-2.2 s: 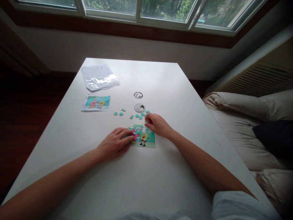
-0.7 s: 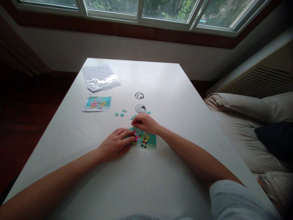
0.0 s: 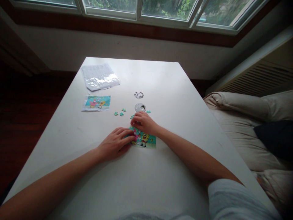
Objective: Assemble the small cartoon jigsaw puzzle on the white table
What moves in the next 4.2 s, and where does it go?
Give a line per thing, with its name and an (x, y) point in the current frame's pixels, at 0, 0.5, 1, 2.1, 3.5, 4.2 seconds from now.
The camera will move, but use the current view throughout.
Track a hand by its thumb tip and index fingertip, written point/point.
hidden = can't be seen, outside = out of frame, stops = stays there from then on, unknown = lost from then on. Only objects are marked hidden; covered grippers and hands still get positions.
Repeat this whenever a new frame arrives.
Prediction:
small turquoise puzzle piece: (132, 125) (136, 115) (136, 115) (136, 115) (136, 115) hidden
right hand: (133, 124)/(133, 125) (141, 114)/(140, 114) (144, 112)/(142, 111) (146, 111)/(145, 110) (140, 116)/(137, 116) (121, 112)/(118, 110)

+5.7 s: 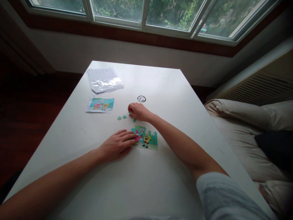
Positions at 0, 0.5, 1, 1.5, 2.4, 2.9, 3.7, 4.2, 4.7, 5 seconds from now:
small turquoise puzzle piece: (130, 114) (134, 121) (134, 125) (133, 125) (133, 124) (134, 119) hidden hidden hidden (132, 118)
small turquoise puzzle piece: (119, 118) (119, 118) (119, 118) (119, 118) (119, 118) (119, 118) (119, 121) (119, 121) (125, 126) (129, 129)
left hand: (130, 148)/(139, 141) (130, 148)/(140, 141) (131, 148)/(140, 141) (131, 148)/(140, 141) (131, 148)/(140, 141) (131, 148)/(140, 142) (130, 149)/(136, 146) stops
right hand: (130, 114)/(129, 112) (137, 120)/(133, 119) (136, 124)/(134, 124) (135, 125)/(134, 125) (135, 124)/(134, 125) (135, 120)/(134, 121) (118, 121)/(122, 119) (120, 122)/(120, 120) (127, 125)/(122, 122) (132, 129)/(129, 129)

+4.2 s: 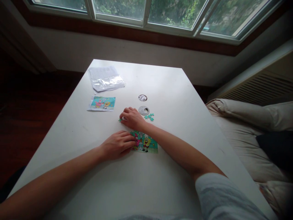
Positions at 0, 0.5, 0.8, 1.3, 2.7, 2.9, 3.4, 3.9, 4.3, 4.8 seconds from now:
small turquoise puzzle piece: (121, 120) (126, 124) (131, 128) (130, 129) hidden hidden hidden hidden hidden hidden
small turquoise puzzle piece: hidden hidden hidden hidden (135, 120) (135, 120) (136, 119) (133, 124) (131, 128) (131, 128)
right hand: (122, 121)/(121, 118) (128, 124)/(124, 121) (133, 128)/(131, 127) (132, 128)/(131, 129) (143, 113)/(144, 115) (138, 119)/(137, 117) (135, 121)/(136, 119) (134, 124)/(132, 122) (131, 128)/(130, 129) (132, 127)/(131, 127)

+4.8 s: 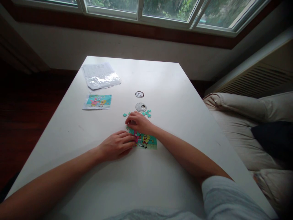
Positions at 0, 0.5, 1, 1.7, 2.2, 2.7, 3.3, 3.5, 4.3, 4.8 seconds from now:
small turquoise puzzle piece: hidden (134, 116) (129, 125) (135, 117) hidden hidden hidden hidden (136, 118) (136, 118)
left hand: (131, 148)/(137, 145) (131, 148)/(137, 145) (130, 148)/(137, 145) (131, 148)/(138, 145) (132, 149)/(139, 145) (131, 149)/(139, 145) (131, 149)/(139, 145) (131, 149)/(139, 145) (131, 150)/(139, 146) (131, 154)/(137, 151)
right hand: (129, 125)/(127, 125) (134, 116)/(132, 116) (129, 128)/(128, 125) (132, 116)/(131, 112) (131, 117)/(129, 114) (131, 117)/(133, 116) (132, 118)/(129, 116) (131, 118)/(129, 115) (152, 110)/(151, 110) (150, 111)/(149, 110)

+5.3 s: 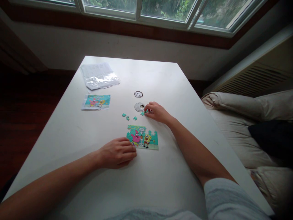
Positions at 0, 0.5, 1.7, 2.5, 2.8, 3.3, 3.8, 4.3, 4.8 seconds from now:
partly assembled cartoon jigsaw puzzle: (142, 137) (142, 137) (144, 139) (144, 143) (145, 143) (146, 142) (144, 141) (144, 139) (143, 138)
small turquoise puzzle piece: (135, 118) (135, 118) (130, 126) (134, 126) (134, 126) (135, 125) (131, 126) (131, 126) hidden
left hand: (131, 159)/(136, 158) (132, 151)/(140, 144) stops
right hand: (146, 114)/(145, 112) (136, 120)/(136, 120) (134, 126)/(130, 125) (139, 127)/(134, 127) (138, 128)/(134, 126) (139, 126)/(139, 127) (135, 126)/(133, 128) (133, 126)/(132, 128) (128, 121)/(127, 117)

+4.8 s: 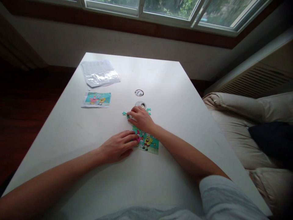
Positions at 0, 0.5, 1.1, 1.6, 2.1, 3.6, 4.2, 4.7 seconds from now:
small turquoise puzzle piece: (128, 117) (130, 120) (129, 125) (130, 124) (130, 124) hidden hidden hidden
left hand: (131, 149)/(140, 143) (131, 150)/(140, 142) (131, 149)/(139, 142) (131, 149)/(139, 142) (131, 149)/(140, 141) (126, 135)/(134, 129) (123, 130)/(131, 123) (123, 130)/(128, 125)
right hand: (129, 119)/(128, 115) (131, 120)/(131, 119) (130, 124)/(130, 125) (131, 123)/(131, 123) (131, 120)/(131, 121) (147, 106)/(147, 107) (139, 117)/(139, 115) (138, 118)/(138, 118)

